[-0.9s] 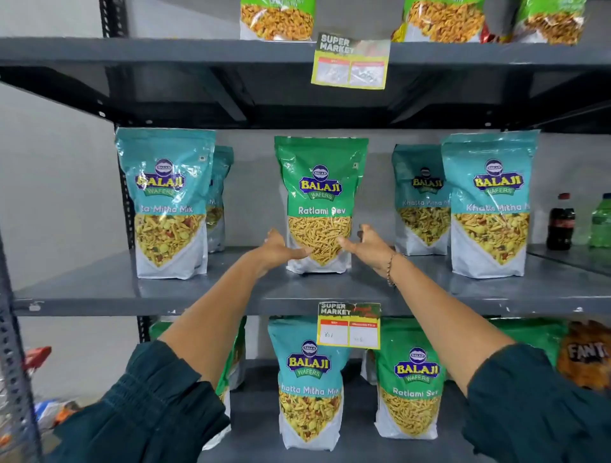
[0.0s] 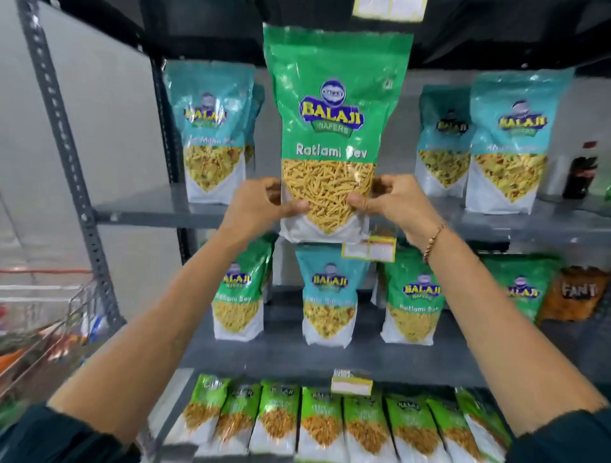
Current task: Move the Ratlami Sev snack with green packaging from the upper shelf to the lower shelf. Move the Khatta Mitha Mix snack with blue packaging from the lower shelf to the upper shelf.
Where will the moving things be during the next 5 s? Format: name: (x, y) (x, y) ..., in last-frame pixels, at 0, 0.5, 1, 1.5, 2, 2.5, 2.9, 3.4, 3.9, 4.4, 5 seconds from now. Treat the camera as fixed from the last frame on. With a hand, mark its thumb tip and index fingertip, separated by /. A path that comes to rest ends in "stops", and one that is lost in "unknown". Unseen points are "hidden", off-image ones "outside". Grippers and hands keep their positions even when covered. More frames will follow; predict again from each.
green Ratlami Sev snack bag: (331, 136) (290, 278) (272, 299) stops
blue Khatta Mitha Mix snack bag: (329, 294) (329, 294) (329, 294) (329, 294) (329, 294) (346, 282) (366, 305) (412, 294) (370, 115) (352, 135) (351, 141)
left hand: (314, 203)/(289, 204) (270, 336)/(249, 307) (261, 343)/(245, 324) (259, 336)/(243, 334) (321, 327)/(300, 318) (329, 326)/(315, 308) (346, 350)/(341, 330) (367, 350)/(356, 318) (348, 184)/(322, 161) (339, 174)/(319, 162) (339, 178)/(320, 165)
right hand: (343, 198)/(351, 188) (296, 336)/(308, 315) (281, 340)/(293, 329) (300, 340)/(308, 326) (345, 330)/(363, 318) (348, 328)/(362, 328) (369, 354)/(382, 346) (408, 363)/(418, 338) (380, 186)/(386, 174) (362, 179)/(366, 170) (362, 180)/(367, 173)

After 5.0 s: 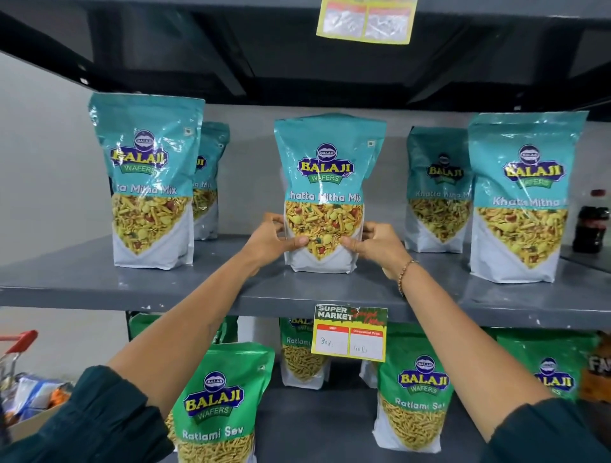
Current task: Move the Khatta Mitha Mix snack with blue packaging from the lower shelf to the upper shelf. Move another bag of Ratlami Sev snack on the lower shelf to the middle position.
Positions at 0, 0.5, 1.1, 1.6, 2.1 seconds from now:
green Ratlami Sev snack bag: (216, 409) (216, 409) (216, 409) (250, 399) (305, 372)
blue Khatta Mitha Mix snack bag: (326, 194) (325, 212) stops
left hand: (310, 240)/(287, 223) (297, 234)/(278, 223) outside/(158, 449) outside/(211, 442) (299, 434)/(277, 411)
right hand: (339, 243)/(346, 234) (360, 233)/(371, 219) outside/(253, 459) outside/(272, 442) (315, 448)/(326, 419)

